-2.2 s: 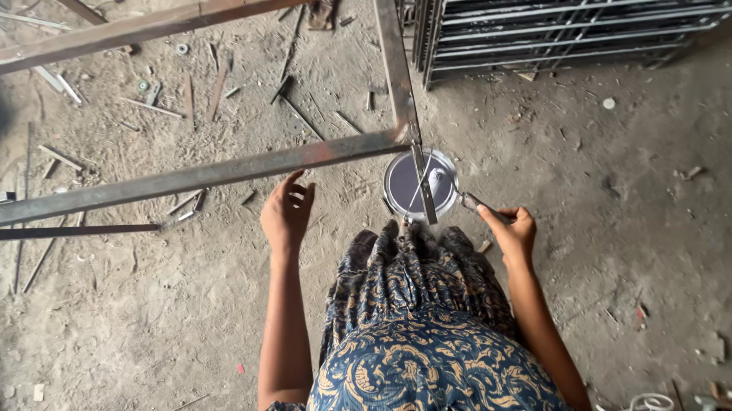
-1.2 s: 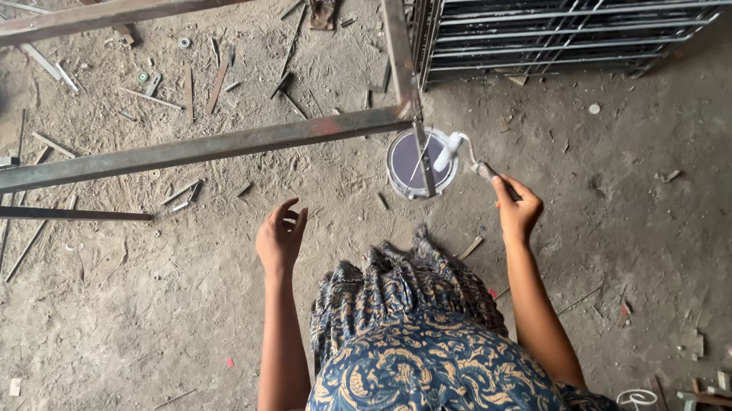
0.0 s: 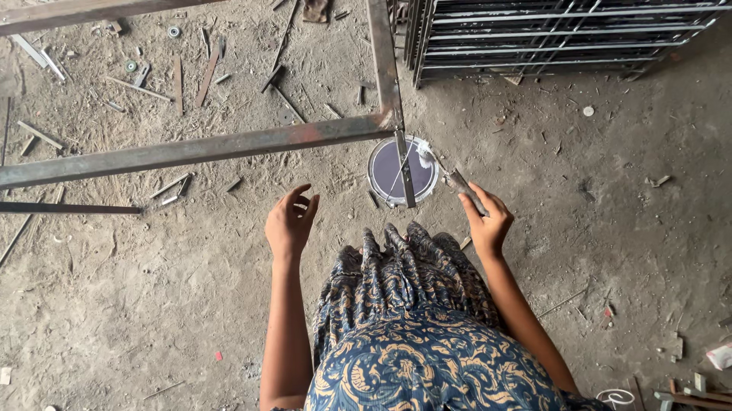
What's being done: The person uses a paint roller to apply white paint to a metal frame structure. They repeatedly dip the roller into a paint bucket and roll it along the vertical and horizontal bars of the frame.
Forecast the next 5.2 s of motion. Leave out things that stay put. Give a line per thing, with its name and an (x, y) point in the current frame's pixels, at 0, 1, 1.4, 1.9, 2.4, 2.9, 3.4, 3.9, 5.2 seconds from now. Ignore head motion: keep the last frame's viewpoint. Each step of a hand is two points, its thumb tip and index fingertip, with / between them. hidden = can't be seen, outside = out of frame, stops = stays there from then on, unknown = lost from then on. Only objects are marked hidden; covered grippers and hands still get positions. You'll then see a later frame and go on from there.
small paint roller: (446, 172) (448, 170) (450, 170) (442, 183) (412, 199) (417, 181) (416, 181) (416, 177) (448, 173)
left hand: (317, 197)/(308, 187) (372, 190)/(374, 186) (373, 191)/(375, 187) (371, 191)/(374, 184) (363, 200)/(371, 184) (370, 200)/(374, 186) (369, 199)/(374, 185) (374, 196)/(375, 186) (376, 193)/(368, 185)
right hand: (464, 195)/(472, 184) (468, 194)/(478, 184) (469, 196)/(479, 184) (461, 202)/(466, 193) (429, 212)/(433, 202) (442, 200)/(440, 197) (440, 201)/(433, 202) (440, 195)/(438, 194) (467, 199)/(472, 187)

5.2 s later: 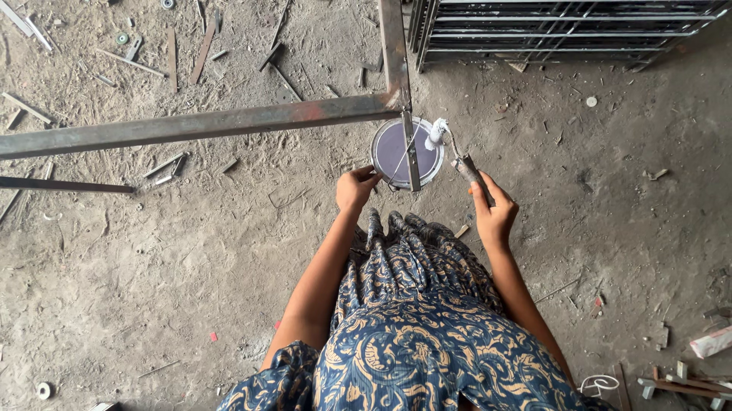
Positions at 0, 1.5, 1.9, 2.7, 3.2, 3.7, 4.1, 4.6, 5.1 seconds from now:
small paint roller: (456, 156) (454, 160) (457, 160) (457, 175) (459, 180) (464, 186) (462, 173) stops
right hand: (475, 184)/(480, 171) (470, 189)/(479, 173) (474, 189)/(484, 174) (478, 200)/(485, 187) (483, 202)/(489, 187) (490, 209)/(495, 194) (485, 197)/(490, 184) stops

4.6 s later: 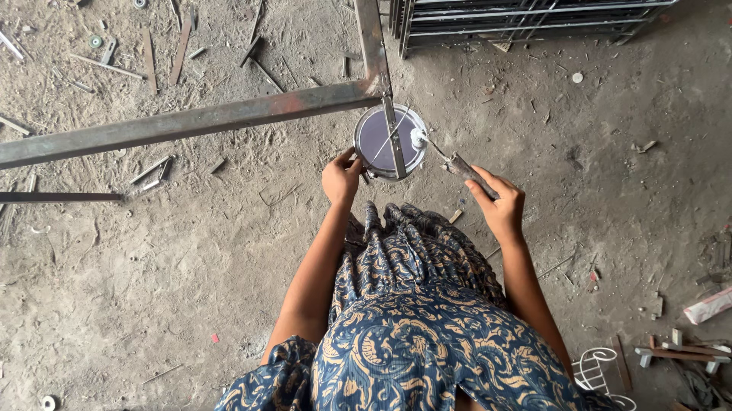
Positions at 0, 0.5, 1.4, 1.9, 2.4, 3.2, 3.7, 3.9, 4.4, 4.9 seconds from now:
small paint roller: (447, 159) (448, 160) (449, 145) (447, 152) (437, 154) (446, 143) (444, 144) (444, 144) (453, 134) (445, 138)
right hand: (469, 181)/(474, 166) (470, 181)/(476, 164) (472, 169)/(475, 156) (469, 174)/(476, 159) (456, 176)/(464, 158) (468, 167)/(463, 161) (467, 167)/(465, 158) (466, 168)/(466, 158) (475, 162)/(470, 155) (469, 162)/(463, 158)

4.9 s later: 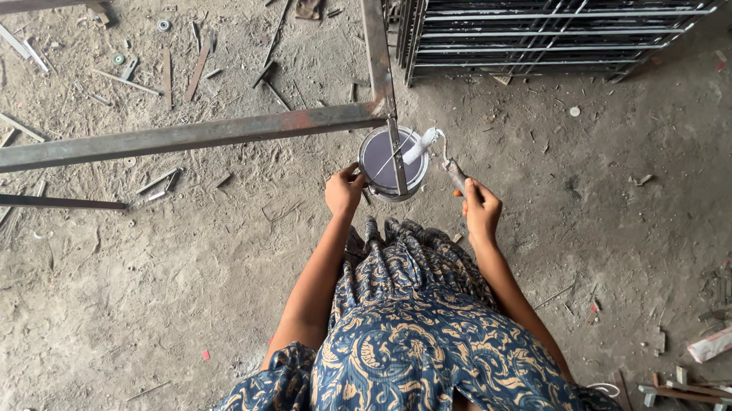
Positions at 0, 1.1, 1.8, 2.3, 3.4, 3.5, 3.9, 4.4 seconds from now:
small paint roller: (446, 159) (442, 163) (455, 158) (439, 171) (444, 192) (443, 191) (445, 185) (442, 184)
right hand: (469, 183)/(463, 179) (464, 186)/(459, 181) (477, 183)/(470, 179) (463, 196)/(460, 184) (469, 211)/(469, 194) (469, 212)/(470, 194) (480, 201)/(473, 192) (476, 197)/(469, 188)

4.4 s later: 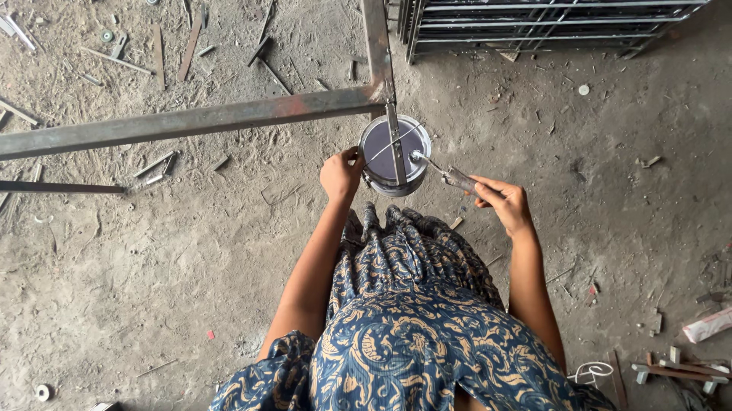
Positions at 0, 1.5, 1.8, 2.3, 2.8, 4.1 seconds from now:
small paint roller: (444, 174) (456, 160) (458, 164) (451, 171) (451, 169) (462, 160)
right hand: (478, 187)/(472, 177) (486, 183)/(477, 180) (489, 187)/(481, 182) (485, 193)/(481, 182) (488, 191)/(481, 183) (493, 184)/(483, 183)

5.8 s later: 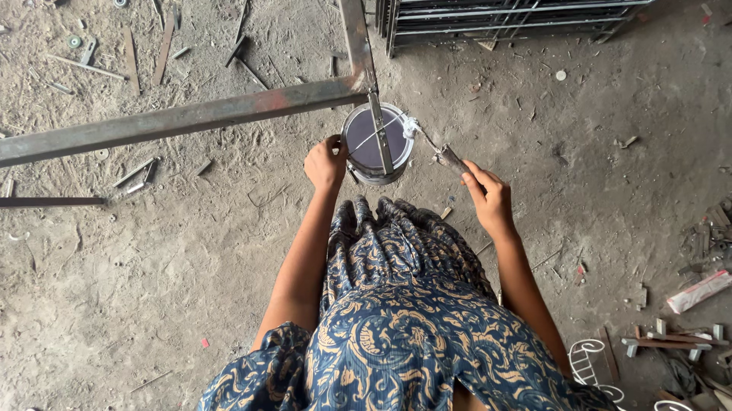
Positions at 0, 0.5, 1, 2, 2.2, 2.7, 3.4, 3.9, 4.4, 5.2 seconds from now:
small paint roller: (437, 150) (430, 169) (440, 152) (433, 157) (439, 155) (431, 154) (452, 149) (507, 138) (517, 135) (395, 117)
left hand: (344, 138)/(340, 138) (343, 139)/(339, 137) (346, 143)/(339, 139) (345, 143)/(340, 140) (346, 144)/(340, 140) (345, 142)/(339, 138) (345, 142)/(340, 138) (346, 146)/(339, 141) (275, 191)/(274, 188) (314, 342)/(310, 352)
right hand: (466, 175)/(466, 160) (460, 193)/(460, 180) (467, 181)/(458, 175) (461, 180)/(462, 166) (467, 179)/(468, 164) (461, 175)/(461, 160) (485, 175)/(478, 165) (506, 179)/(490, 181) (528, 172)/(506, 196) (420, 130)/(429, 161)

